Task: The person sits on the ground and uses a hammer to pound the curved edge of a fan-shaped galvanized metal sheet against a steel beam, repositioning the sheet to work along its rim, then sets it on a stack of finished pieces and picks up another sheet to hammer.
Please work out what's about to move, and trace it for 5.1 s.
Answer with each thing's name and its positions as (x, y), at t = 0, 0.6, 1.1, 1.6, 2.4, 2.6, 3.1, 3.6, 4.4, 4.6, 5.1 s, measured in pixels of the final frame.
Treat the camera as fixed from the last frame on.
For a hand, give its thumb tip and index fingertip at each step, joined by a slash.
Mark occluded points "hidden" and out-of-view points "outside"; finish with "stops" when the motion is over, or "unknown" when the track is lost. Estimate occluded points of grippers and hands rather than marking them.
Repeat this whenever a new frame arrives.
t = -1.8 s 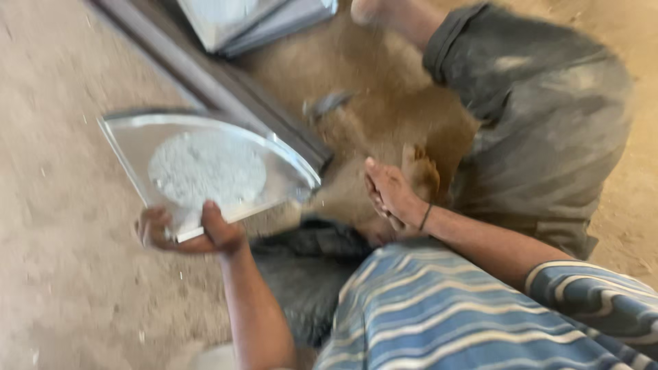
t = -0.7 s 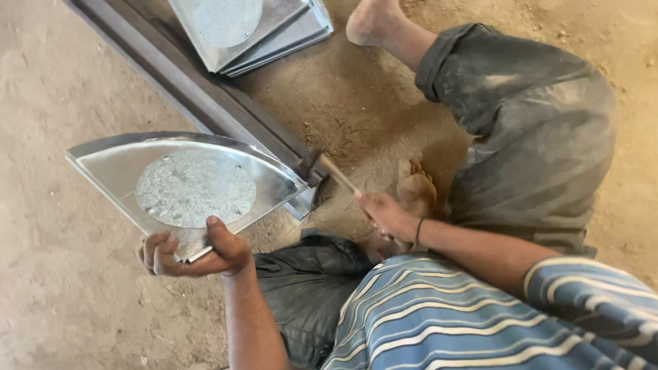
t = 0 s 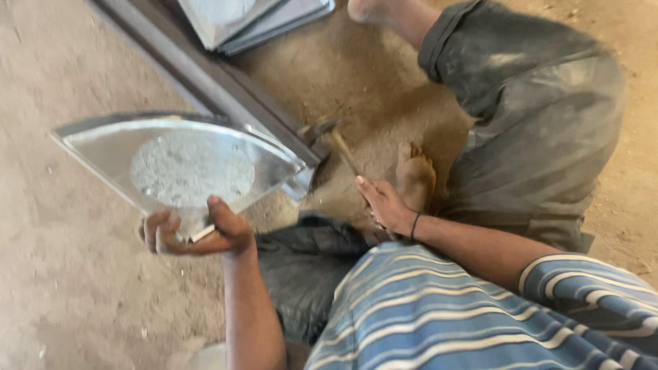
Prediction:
fan-shaped galvanized metal sheet: (191, 170) (222, 179) (234, 190) (232, 187) (235, 194) (233, 196) (234, 192) (230, 198) (236, 198) stops
wooden-handled hammer: (350, 162) (345, 171) (347, 157) (361, 143) (350, 162) (368, 160) (346, 165) (357, 151) (346, 151) (391, 138) (348, 165)
left hand: (207, 203)/(178, 221) (224, 212)/(190, 215) (226, 221)/(196, 225) (223, 225)/(189, 227) (223, 232)/(186, 234) (222, 231)/(188, 230) (221, 226)/(188, 227) (219, 226)/(188, 229) (221, 226)/(184, 223) (222, 229)/(190, 225) (225, 226)/(194, 222)
right hand: (358, 178)/(365, 199) (344, 187)/(356, 198) (357, 192)/(366, 193) (367, 165)/(367, 187) (364, 188)/(375, 212) (375, 182)/(366, 187) (356, 176)/(366, 197) (365, 167)/(366, 189) (360, 169)/(371, 189) (372, 166)/(369, 175) (358, 174)/(362, 191)

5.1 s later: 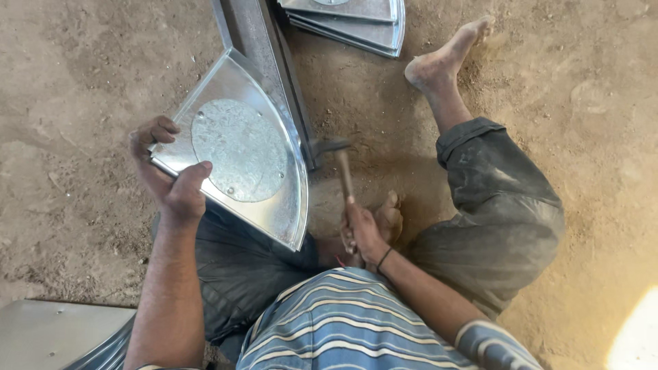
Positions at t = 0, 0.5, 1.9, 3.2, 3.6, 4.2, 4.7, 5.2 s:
wooden-handled hammer: (347, 185) (343, 191) (344, 190) (369, 161) (382, 158) (368, 171) (342, 176) (353, 172)
left hand: (203, 172)/(170, 146) (203, 171)/(167, 139) (205, 178)/(176, 143) (202, 170)/(175, 136) (205, 170)/(180, 138) (205, 169)/(178, 138) (200, 165)/(174, 131) (199, 162)/(169, 128)
right hand: (352, 198)/(344, 216) (363, 198)/(358, 221) (361, 197)/(357, 220) (366, 185)/(355, 208) (378, 180)/(362, 202) (366, 190)/(353, 212) (345, 192)/(342, 216) (358, 187)/(347, 212)

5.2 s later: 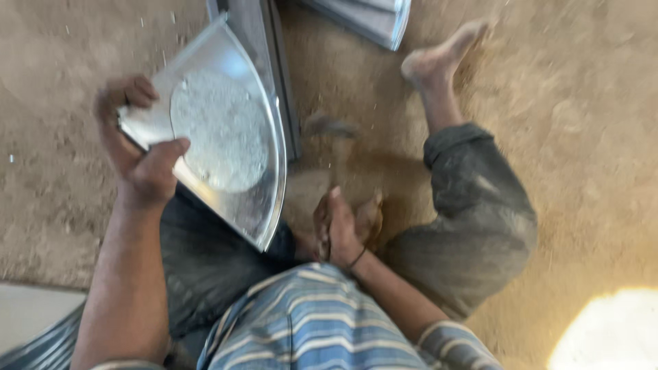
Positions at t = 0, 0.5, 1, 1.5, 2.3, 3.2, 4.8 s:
fan-shaped galvanized metal sheet: (217, 131) (217, 128) (214, 117) (212, 113) (202, 91) (182, 74) (211, 101)
wooden-handled hammer: (338, 170) (342, 173) (321, 186) (343, 179) (321, 184) (320, 183) (350, 204)
left hand: (169, 146)/(135, 103) (179, 144)/(144, 115) (177, 143)/(140, 119) (180, 138)/(138, 114) (181, 123)/(145, 115) (186, 121)/(145, 123) (196, 96)/(200, 95)
right hand: (342, 186)/(328, 210) (343, 190)/(329, 215) (333, 197)/(320, 224) (347, 197)/(330, 220) (332, 196)/(321, 223) (329, 195)/(319, 224) (331, 202)/(337, 224)

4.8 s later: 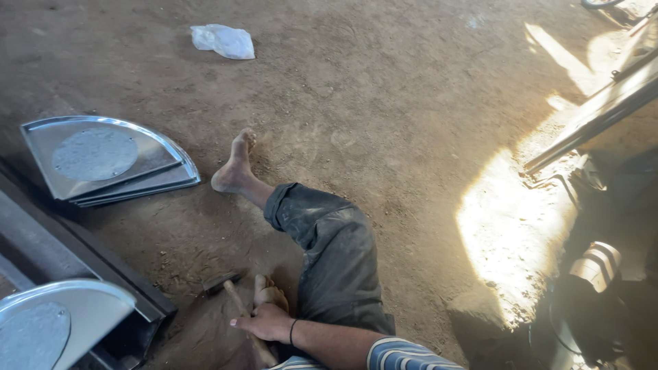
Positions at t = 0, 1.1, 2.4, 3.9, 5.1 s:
fan-shaped galvanized metal sheet: (36, 334) (80, 347) outside outside outside
wooden-handled hammer: (241, 308) (239, 311) (237, 316) (205, 311) (213, 306)
left hand: (13, 341)/(21, 339) outside outside outside outside
right hand: (220, 320)/(245, 334) (229, 330)/(256, 337) (229, 357)/(238, 330) (217, 314)/(222, 333) (220, 328)/(228, 359)

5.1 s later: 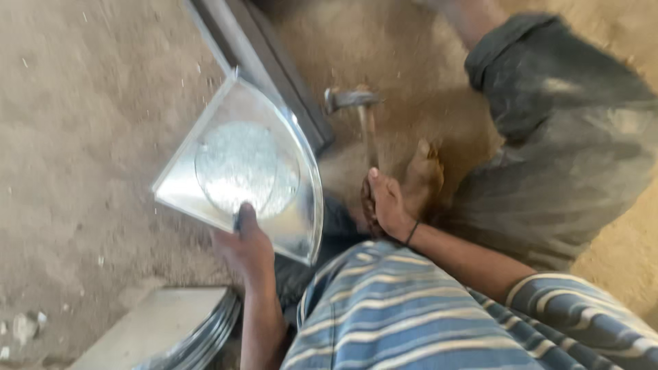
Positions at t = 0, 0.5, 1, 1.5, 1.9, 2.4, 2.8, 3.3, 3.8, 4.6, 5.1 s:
fan-shaped galvanized metal sheet: (247, 171) (249, 176) (250, 182) (246, 181) (248, 186) (250, 192) (249, 193) (250, 195) (251, 202) (249, 202) (249, 196)
wooden-handled hammer: (370, 146) (354, 148) (377, 143) (353, 143) (375, 143) (337, 150) (350, 146) (344, 160) (349, 145) (376, 137) (359, 150)
left hand: (248, 205)/(230, 212) (246, 210)/(230, 213) (243, 214)/(222, 214) (239, 216)/(217, 211) (240, 218)/(221, 216) (240, 225)/(223, 224) (236, 226)/(214, 221) (238, 229)/(217, 226) stops
right hand: (371, 171)/(371, 200) (363, 173)/(367, 198) (372, 164)/(367, 174) (363, 166)/(367, 193) (372, 167)/(371, 193) (358, 169)/(364, 174) (361, 170)/(365, 193) (365, 173)/(369, 202) (358, 171)/(365, 186) (375, 163)/(372, 191) (368, 169)/(369, 197)

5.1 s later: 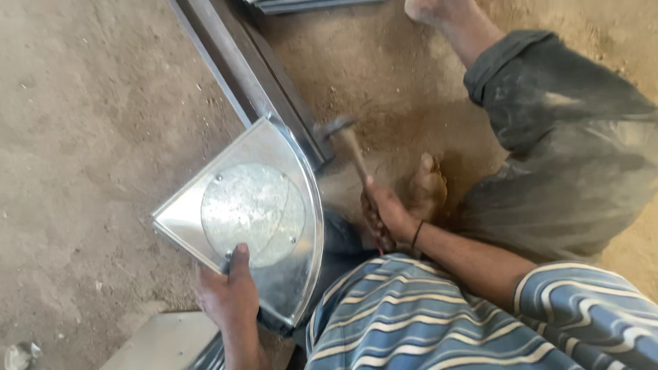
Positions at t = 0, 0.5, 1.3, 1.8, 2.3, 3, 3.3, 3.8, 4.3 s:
fan-shaped galvanized metal sheet: (252, 215) (261, 215) (264, 212) (264, 210) (266, 225) (262, 232) (260, 235) (258, 235) (253, 238)
wooden-handled hammer: (360, 164) (346, 176) (343, 170) (348, 162) (375, 151) (358, 175) (359, 180) (366, 148) (362, 173)
left hand: (245, 250)/(219, 249) (256, 244)/(229, 240) (265, 234)/(231, 232) (265, 237)/(241, 233) (258, 254)/(228, 249) (248, 267)/(221, 260) (246, 266)/(225, 263) (241, 267)/(221, 264) (235, 269)/(214, 267)
right hand: (370, 183)/(372, 211) (366, 201)/(374, 213) (358, 193)/(363, 207) (371, 190)/(373, 199) (390, 184)/(393, 189) (377, 184)/(381, 205) (379, 188)/(382, 215) (374, 186)/(373, 205) (369, 183)/(372, 205)

